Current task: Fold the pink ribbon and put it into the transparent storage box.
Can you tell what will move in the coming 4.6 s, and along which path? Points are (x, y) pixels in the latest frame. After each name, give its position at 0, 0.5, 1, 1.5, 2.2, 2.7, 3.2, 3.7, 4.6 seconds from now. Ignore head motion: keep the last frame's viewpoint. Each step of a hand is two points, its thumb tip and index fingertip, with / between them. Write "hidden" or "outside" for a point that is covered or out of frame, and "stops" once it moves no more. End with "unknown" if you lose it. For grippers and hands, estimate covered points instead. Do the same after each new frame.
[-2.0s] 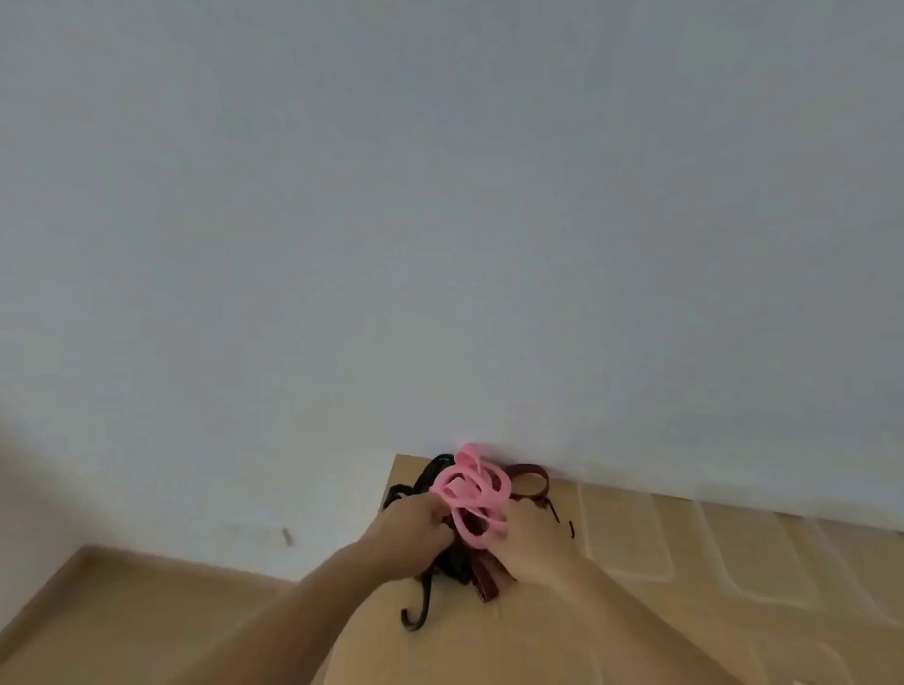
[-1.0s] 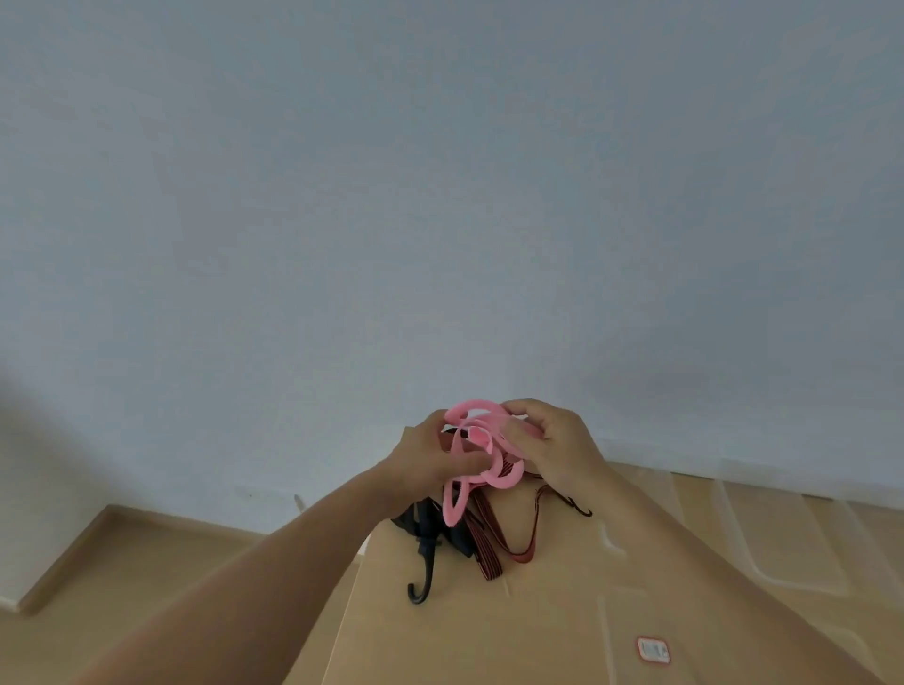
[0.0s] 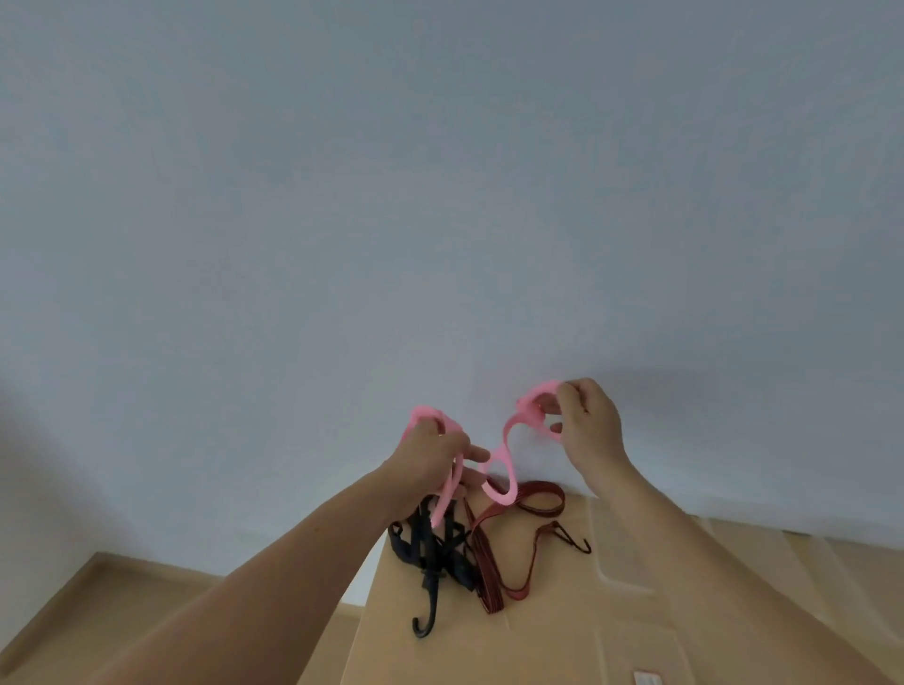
pink figure-eight band: (441, 428) (548, 354) (631, 370) (588, 379) (577, 407) (691, 461) (752, 565) (651, 475) (778, 476)
pink figure-eight band: (517, 424) (601, 398) (650, 467) (627, 427) (678, 451) (765, 556) (856, 468) (809, 455) (875, 567)
left hand: (461, 441)/(463, 440) (584, 407)/(566, 376) (661, 394)/(653, 394) (591, 401)/(614, 420) (595, 454)/(593, 447) (717, 542)/(699, 505) (784, 619)/(782, 572) (681, 472)/(675, 444) (767, 495)/(811, 487)
right hand: (562, 388)/(549, 396) (710, 302)/(686, 314) (680, 398)/(660, 405) (685, 426)/(662, 430) (729, 399)/(711, 431) (744, 443)/(738, 426) outside/(861, 407) (830, 450)/(824, 435) (812, 403)/(770, 463)

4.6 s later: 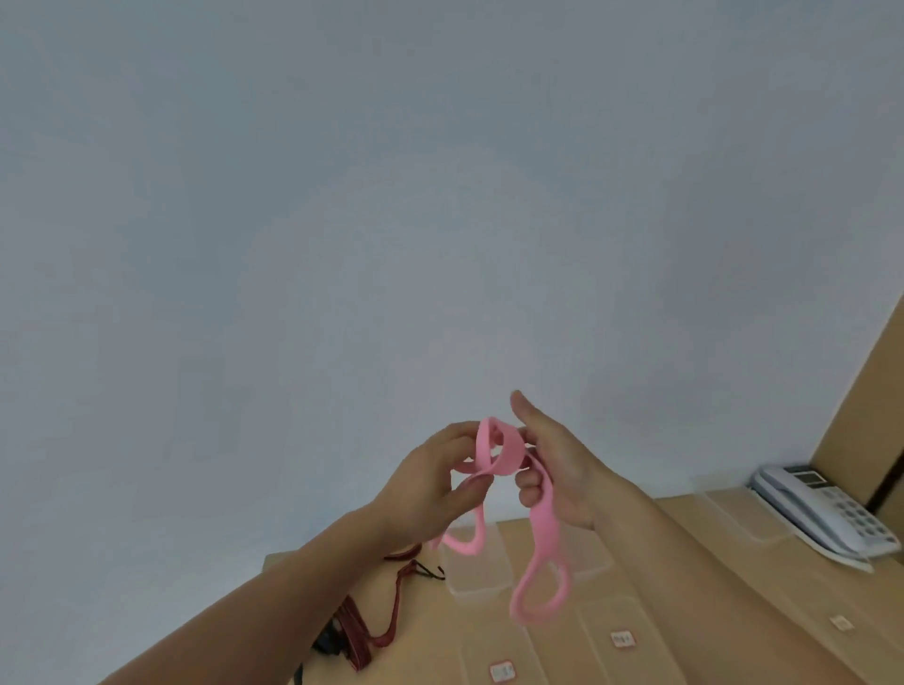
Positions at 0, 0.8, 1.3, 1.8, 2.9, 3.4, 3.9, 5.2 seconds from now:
pink figure-eight band: (483, 455) (481, 468) (490, 491) (502, 496) outside outside (495, 648) (495, 648)
pink figure-eight band: (537, 494) (512, 484) (518, 491) (530, 487) outside outside (509, 645) (509, 645)
red striped bungee strap: (367, 621) (367, 621) (367, 621) (367, 621) (367, 621) (367, 621) (367, 621) (304, 525)
left hand: (488, 470)/(505, 457) (472, 467)/(484, 433) (503, 465)/(503, 449) (517, 458)/(510, 453) (501, 648)/(497, 642) outside/(477, 656) (321, 603)/(329, 579) (319, 483)/(319, 472)
right hand: (500, 404)/(490, 449) (474, 452)/(471, 458) (487, 443)/(501, 463) (528, 455)/(515, 440) (509, 673)/(502, 661) (508, 673)/(514, 623) (373, 630)/(382, 609) (340, 454)/(336, 477)

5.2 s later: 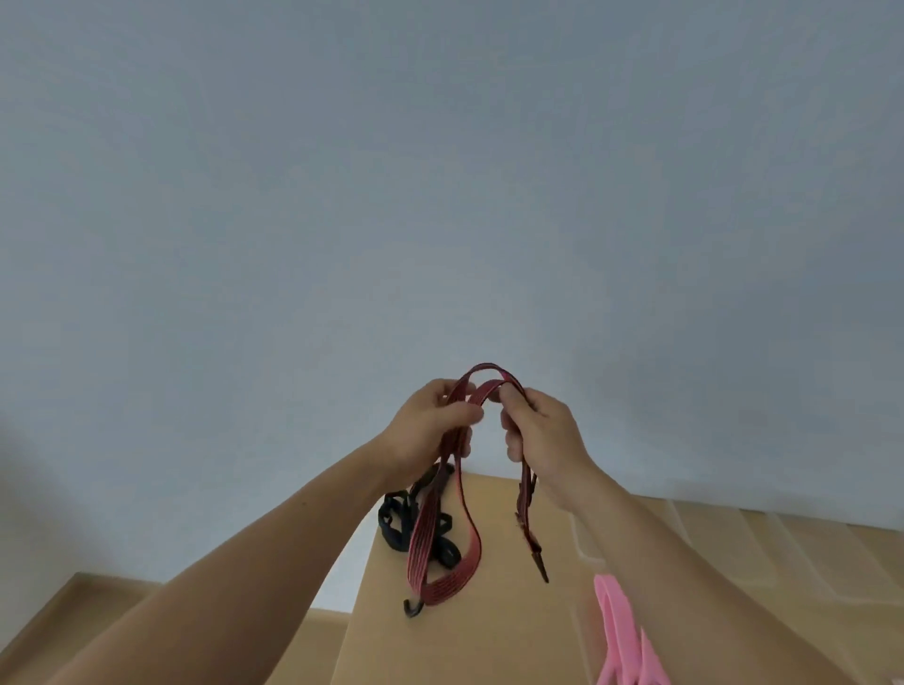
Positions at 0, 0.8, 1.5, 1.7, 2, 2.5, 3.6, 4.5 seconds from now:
red striped bungee strap: (455, 452) (389, 383) (384, 426) (360, 455) (319, 505) (350, 534) outside outside
black bungee strap: (410, 523) (410, 523) (410, 523) (410, 523) (417, 527) (436, 535) outside outside
left hand: (480, 416)/(475, 404) (407, 344)/(404, 358) (393, 396)/(405, 421) (390, 465)/(395, 464) (323, 483)/(333, 483) (374, 505)/(368, 506) outside outside
right hand: (501, 390)/(491, 413) (468, 432)/(452, 443) (398, 378)/(385, 385) (364, 399)/(363, 402) (385, 507)/(424, 500) (433, 536)/(434, 545) outside outside

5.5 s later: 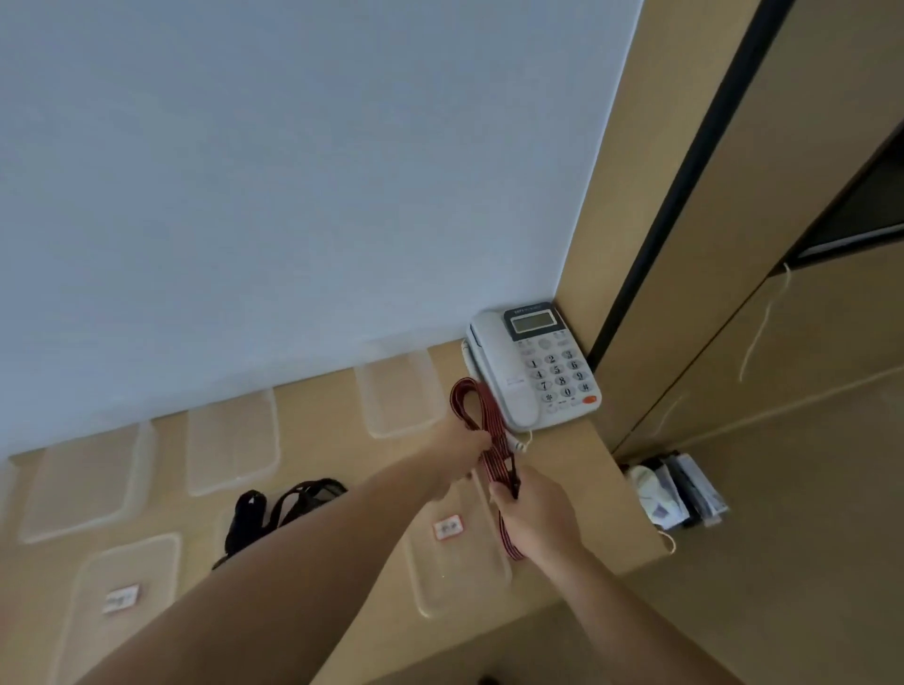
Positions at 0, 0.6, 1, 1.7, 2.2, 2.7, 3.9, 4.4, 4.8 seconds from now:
red striped bungee strap: (494, 459) (474, 476) (443, 493) stops
left hand: (483, 449)/(487, 442) (408, 454)/(412, 436) outside unknown
right hand: (496, 479)/(502, 484) (455, 467)/(475, 458) (35, 683)/(80, 600) unknown

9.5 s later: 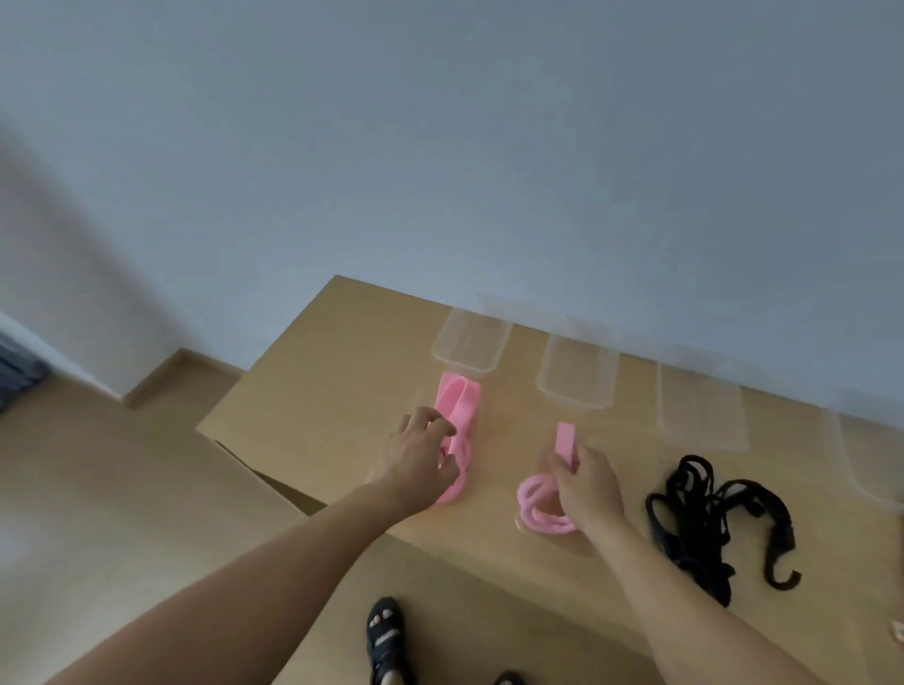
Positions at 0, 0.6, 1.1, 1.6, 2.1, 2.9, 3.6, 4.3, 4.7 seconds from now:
left hand: (450, 451)/(452, 427) (316, 494)/(306, 447) outside outside outside outside outside outside outside
right hand: (560, 459)/(560, 471) (384, 470)/(406, 428) outside outside outside outside outside outside outside

